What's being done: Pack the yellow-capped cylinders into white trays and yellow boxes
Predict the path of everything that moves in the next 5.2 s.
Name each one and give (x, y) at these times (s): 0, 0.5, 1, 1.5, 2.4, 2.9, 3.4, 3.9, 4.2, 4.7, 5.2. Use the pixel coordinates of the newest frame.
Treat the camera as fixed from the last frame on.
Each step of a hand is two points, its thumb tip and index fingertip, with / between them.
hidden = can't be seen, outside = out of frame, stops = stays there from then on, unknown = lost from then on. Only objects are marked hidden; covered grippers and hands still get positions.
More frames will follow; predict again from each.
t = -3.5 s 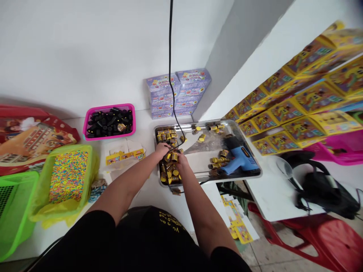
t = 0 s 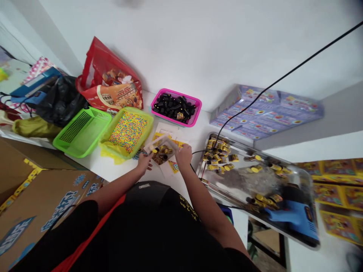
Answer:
yellow cardboard box: (163, 150) (169, 152) (166, 153) (166, 155) (166, 156) (168, 157) (169, 158) (168, 160) stops
left hand: (154, 153)/(149, 156) (157, 150)/(155, 146) (158, 146)/(155, 146) (158, 150)/(154, 147) (157, 150)/(154, 148) (158, 150)/(154, 148) (160, 150)/(156, 149) (160, 153)/(156, 150) stops
right hand: (178, 150)/(179, 146) (181, 157)/(181, 154) (170, 160)/(167, 156) (173, 158)/(171, 155) (161, 157)/(163, 152) (157, 162)/(160, 159) (156, 160)/(154, 154) (157, 162)/(154, 159) (158, 166)/(158, 163) (158, 166)/(159, 162) (163, 158)/(163, 156)

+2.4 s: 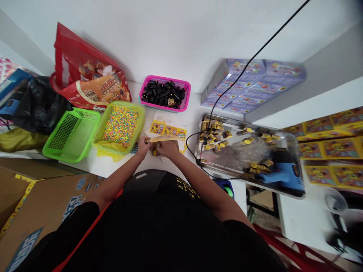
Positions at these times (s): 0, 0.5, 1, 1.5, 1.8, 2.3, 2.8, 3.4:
right hand: (159, 147)/(159, 142) (156, 152)/(158, 150) (154, 151)/(151, 146) (155, 152)/(152, 151) (157, 157)/(157, 154) (157, 157)/(158, 153) (161, 148)/(160, 146) (164, 146)/(165, 144)

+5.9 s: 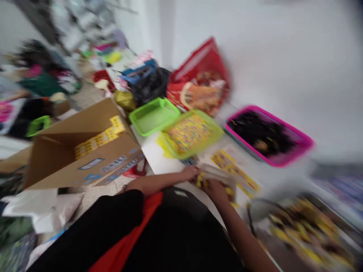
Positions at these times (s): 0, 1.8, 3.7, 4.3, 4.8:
yellow cardboard box: (216, 181) (217, 183) (215, 189) stops
left hand: (204, 168)/(202, 168) (208, 178)/(210, 179) (205, 186)/(204, 186) (204, 185)/(203, 186) (202, 182)/(202, 183)
right hand: (203, 188)/(201, 186) (215, 181)/(216, 181) (211, 194)/(208, 188) (212, 193)/(210, 185) (213, 191)/(212, 181)

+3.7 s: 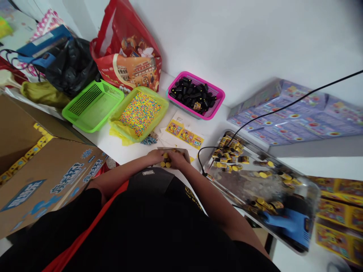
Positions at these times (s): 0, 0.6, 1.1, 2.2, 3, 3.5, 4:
right hand: (171, 162)/(168, 158) (171, 160)/(169, 155) (171, 159)/(169, 151) (168, 154)/(169, 153) (176, 156)/(174, 154) stops

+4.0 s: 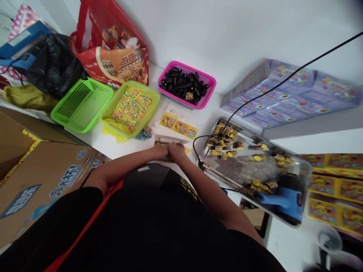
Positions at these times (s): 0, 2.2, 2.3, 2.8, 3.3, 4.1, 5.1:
left hand: (167, 157)/(167, 154) (173, 154)/(173, 151) (172, 153)/(172, 150) (163, 147)/(166, 145) (156, 146)/(159, 145) (180, 155)/(179, 150) (173, 158)/(174, 156)
right hand: (171, 149)/(171, 147) (181, 152)/(179, 152) (178, 151)/(177, 151) (174, 152)/(173, 148) (168, 152)/(169, 149) (185, 157)/(183, 160) (181, 155)/(179, 158)

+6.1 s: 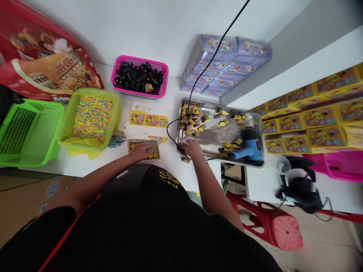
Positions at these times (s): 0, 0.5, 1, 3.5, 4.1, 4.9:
yellow-capped cylinder: (185, 145) (168, 151) (149, 151) hidden hidden hidden
left hand: (151, 152)/(151, 151) (138, 150)/(142, 149) (147, 152)/(149, 148) (146, 153)/(146, 153) (164, 145)/(162, 148) (169, 140)/(165, 144)
right hand: (187, 147)/(185, 143) (165, 153)/(166, 149) (151, 154)/(149, 149) (150, 152)/(150, 153) (190, 133)/(194, 130) (181, 137)/(183, 134)

